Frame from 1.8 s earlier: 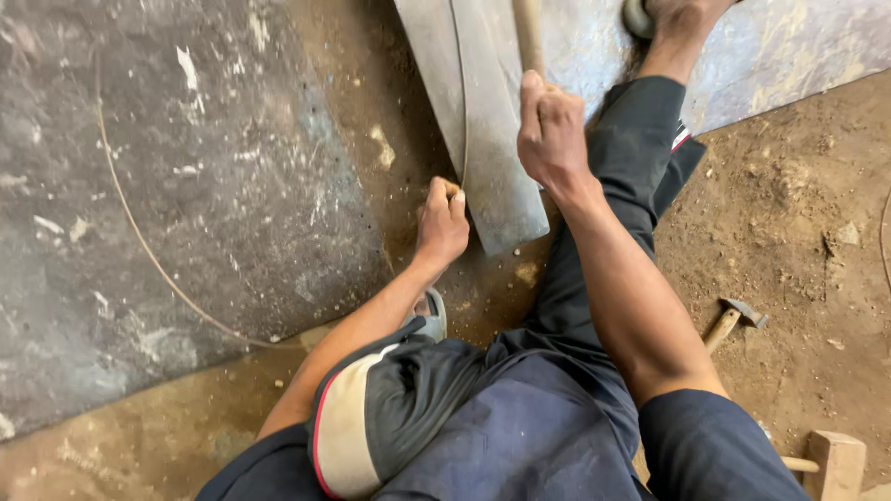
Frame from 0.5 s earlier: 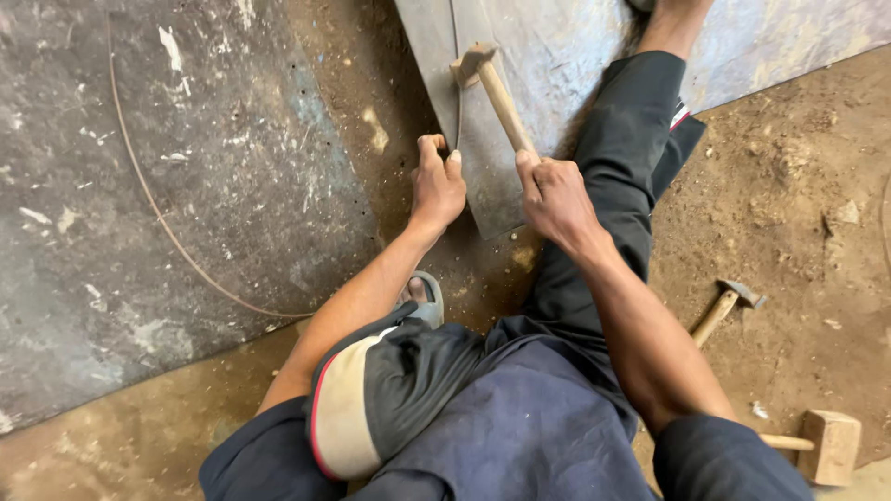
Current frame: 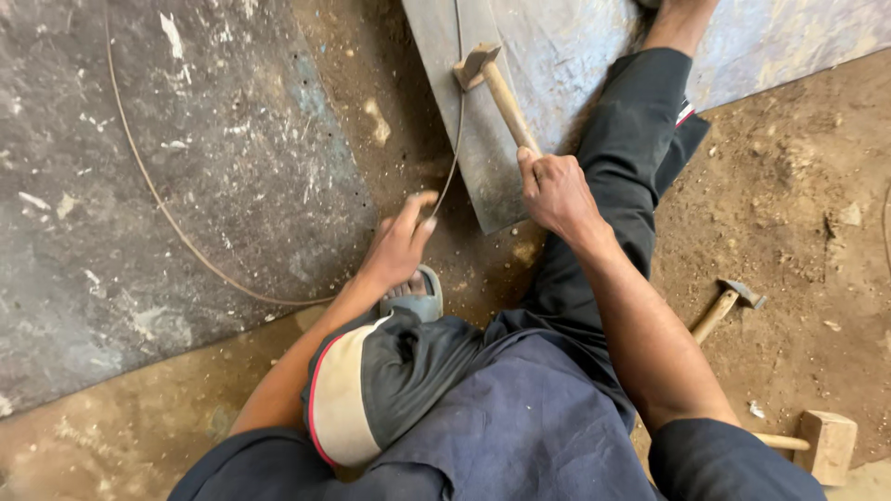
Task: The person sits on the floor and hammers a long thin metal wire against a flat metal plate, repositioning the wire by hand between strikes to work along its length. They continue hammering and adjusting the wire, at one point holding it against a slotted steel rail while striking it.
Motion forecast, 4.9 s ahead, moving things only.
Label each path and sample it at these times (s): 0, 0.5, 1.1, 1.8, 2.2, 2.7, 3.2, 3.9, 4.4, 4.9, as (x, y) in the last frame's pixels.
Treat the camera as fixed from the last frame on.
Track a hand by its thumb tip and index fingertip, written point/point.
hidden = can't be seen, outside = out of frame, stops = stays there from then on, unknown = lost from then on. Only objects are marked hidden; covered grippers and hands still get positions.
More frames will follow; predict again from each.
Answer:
long thin curved metal wire: (265, 298) (287, 281) (274, 272) (278, 252) (273, 243) (271, 236) (262, 224) (274, 220) (236, 205) (146, 255)
cross-peen hammer with wooden handle: (507, 106) (532, 45) (508, 52) (526, 82) (517, 94) (511, 107) (518, 102) (532, 126) (593, 104) (589, 129)
left hand: (430, 220)/(431, 194) (413, 228)/(422, 200) (419, 211)/(430, 183) (434, 177)/(441, 157) (441, 162)/(445, 143) (426, 192)/(429, 162) (401, 219)/(416, 190) (427, 198)/(437, 165) (354, 170)/(366, 151) (229, 190)/(213, 160)
right hand: (522, 152)/(540, 186) (533, 100)/(531, 138) (522, 95)/(534, 136) (530, 143)/(536, 177) (529, 144)/(538, 179) (524, 148)/(541, 182) (532, 156)/(542, 186) (539, 169)/(547, 198) (590, 111)/(583, 148) (524, 136)/(544, 128)

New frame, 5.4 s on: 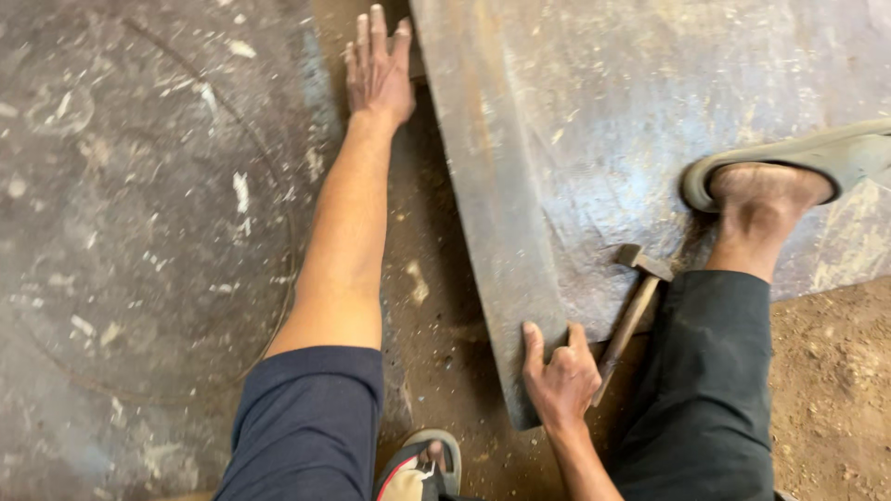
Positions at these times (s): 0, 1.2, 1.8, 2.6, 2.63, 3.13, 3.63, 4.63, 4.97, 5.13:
long thin curved metal wire: (285, 299) (285, 299) (285, 299) (203, 368) (204, 367) (209, 350) (416, 273) (435, 189) (455, 204) (464, 207)
cross-peen hammer with wooden handle: (629, 316) (629, 316) (629, 316) (629, 316) (629, 316) (629, 316) (629, 316) (629, 316) (652, 308) (663, 304)
steel rail with two holes: (484, 195) (516, 327) (481, 323) (470, 332) stops
left hand: (404, 86)/(401, 8) (592, 400)/(567, 385) (512, 395)/(515, 387) (184, 371)/(175, 383) (188, 368)/(177, 380) (57, 390)/(81, 371) (244, 330)/(207, 294) (436, 273)/(434, 265) (445, 267)/(444, 260) (449, 269)/(445, 260)
right hand: (531, 326)/(558, 326) (767, 485)/(843, 500) (776, 444)/(795, 427) (472, 368)/(478, 356) (440, 361)/(448, 349) (412, 332)/(415, 331) (470, 211)/(450, 205) (588, 297)/(595, 307) unknown

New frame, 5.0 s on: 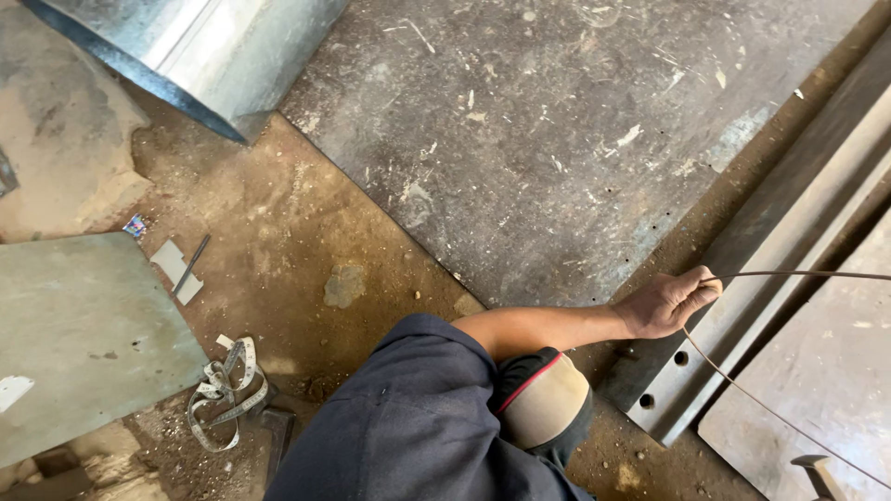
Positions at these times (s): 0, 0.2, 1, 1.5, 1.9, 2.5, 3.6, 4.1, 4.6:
long thin curved metal wire: (752, 273) (758, 280) (688, 325) (681, 315) (682, 319) (705, 319) (742, 336) (665, 269) (691, 295)
cross-peen hammer with wooden handle: (822, 488) (835, 491) (670, 423) (752, 421) (760, 431) (778, 448) (721, 425) (742, 432) (760, 451)
left hand: (721, 292)/(717, 289) (720, 296)/(719, 290) (696, 278)/(698, 285) (658, 275)/(658, 275) (651, 274)/(649, 273) (676, 268)/(670, 268) (702, 261)/(703, 256) (630, 275)/(620, 293) (650, 291)/(620, 299)

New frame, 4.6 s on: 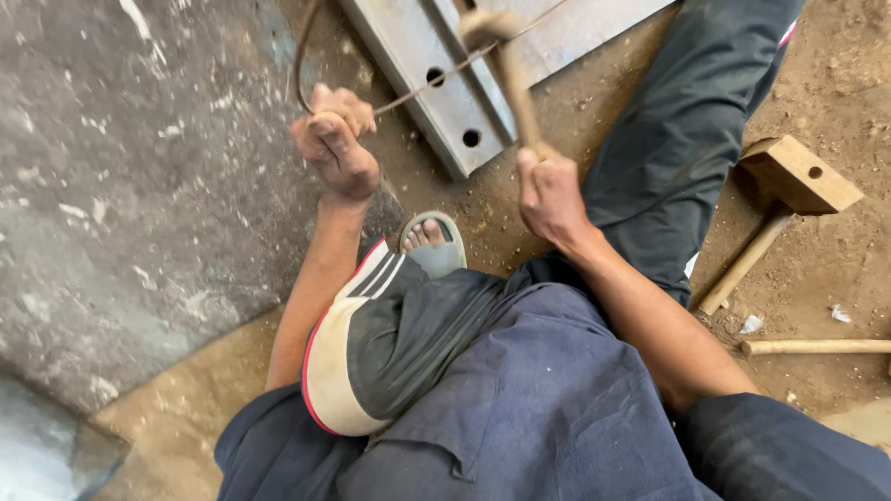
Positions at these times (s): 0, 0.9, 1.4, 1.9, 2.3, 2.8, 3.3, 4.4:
long thin curved metal wire: (306, 107) (355, 120) (356, 120) (358, 107) (306, 98) (288, 94) (281, 85) (322, 112)
cross-peen hammer with wooden handle: (517, 90) (497, 100) (544, 77) (523, 82) (486, 111) (507, 86) (493, 94) (493, 93)
left hand: (322, 121)/(346, 135) (307, 85)/(326, 112) (320, 64)/(324, 92) (306, 37)/(314, 37) (291, 138)/(338, 116) (308, 112)/(337, 118) (299, 106)/(321, 119) (253, 81)/(282, 111)
right hand: (525, 147)/(531, 177) (519, 152)/(522, 178) (534, 150)/(534, 179) (528, 148)/(534, 175) (500, 158)/(522, 188) (520, 153)/(526, 184) (511, 150)/(525, 184) (524, 138)/(529, 168)

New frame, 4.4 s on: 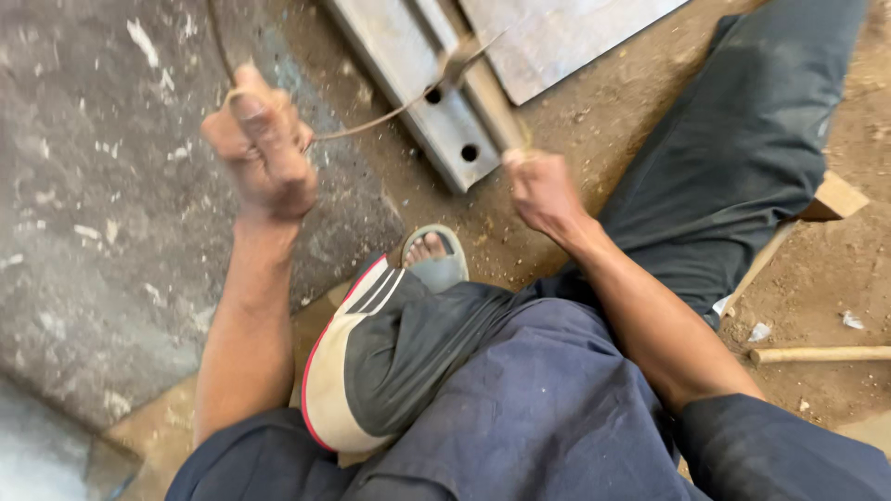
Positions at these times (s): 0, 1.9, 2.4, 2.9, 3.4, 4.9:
long thin curved metal wire: (320, 136) (293, 114) (284, 111) (115, 54) (243, 148) (297, 122)
cross-peen hammer with wooden handle: (490, 109) (508, 58) (482, 63) (571, 127) (564, 165) (564, 165)
left hand: (252, 111)/(282, 136) outside/(212, 48) outside/(206, 6) (140, 81)/(177, 79) (245, 154)/(252, 139) (221, 55)/(252, 36)
right hand: (522, 152)/(528, 181) (512, 115)/(521, 145) (500, 112)/(515, 145) (562, 153)/(565, 181) (517, 175)/(514, 186) (561, 116)/(563, 109)

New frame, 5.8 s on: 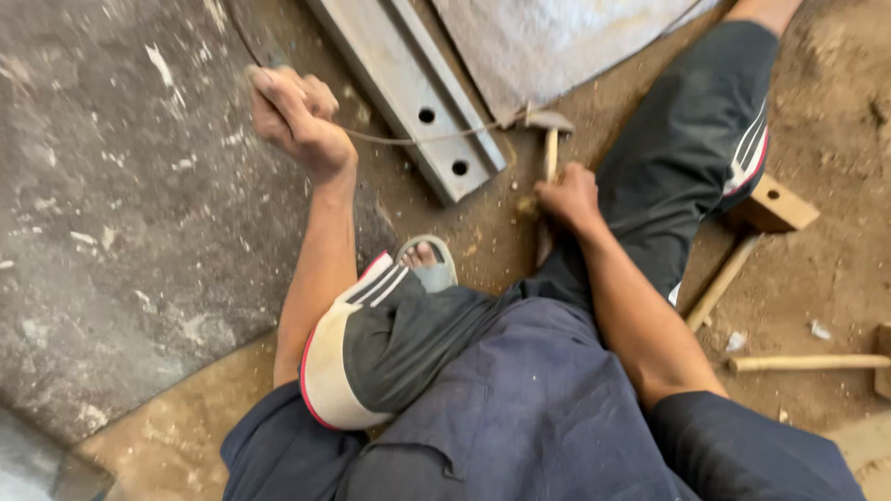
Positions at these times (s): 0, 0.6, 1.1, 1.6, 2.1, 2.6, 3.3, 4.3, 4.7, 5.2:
long thin curved metal wire: (348, 134) (350, 141) (357, 141) (355, 142) (346, 140) (307, 129) (286, 123) (344, 136) (345, 130) (299, 133)
cross-peen hammer with wooden handle: (550, 167) (509, 137) (500, 129) (485, 127) (476, 133) (477, 136) (499, 132) (478, 137) (494, 120) (481, 134)
left hand: (265, 78)/(293, 106) (287, 123)/(311, 130) (306, 132)/(325, 143) (308, 103)/(324, 127) (277, 83)/(299, 100) (314, 134)/(348, 144) (304, 137)/(321, 150) (301, 71)/(306, 101) (313, 36)/(314, 76) (299, 142)/(343, 140)
right hand: (536, 182)/(550, 180) (505, 183)/(515, 205) (500, 171)/(509, 201) (493, 170)/(507, 200) (489, 166)/(503, 194) (488, 170)/(506, 199) (501, 171)/(506, 203) (495, 166)/(501, 194) (495, 162)/(508, 193) (487, 161)/(506, 193)

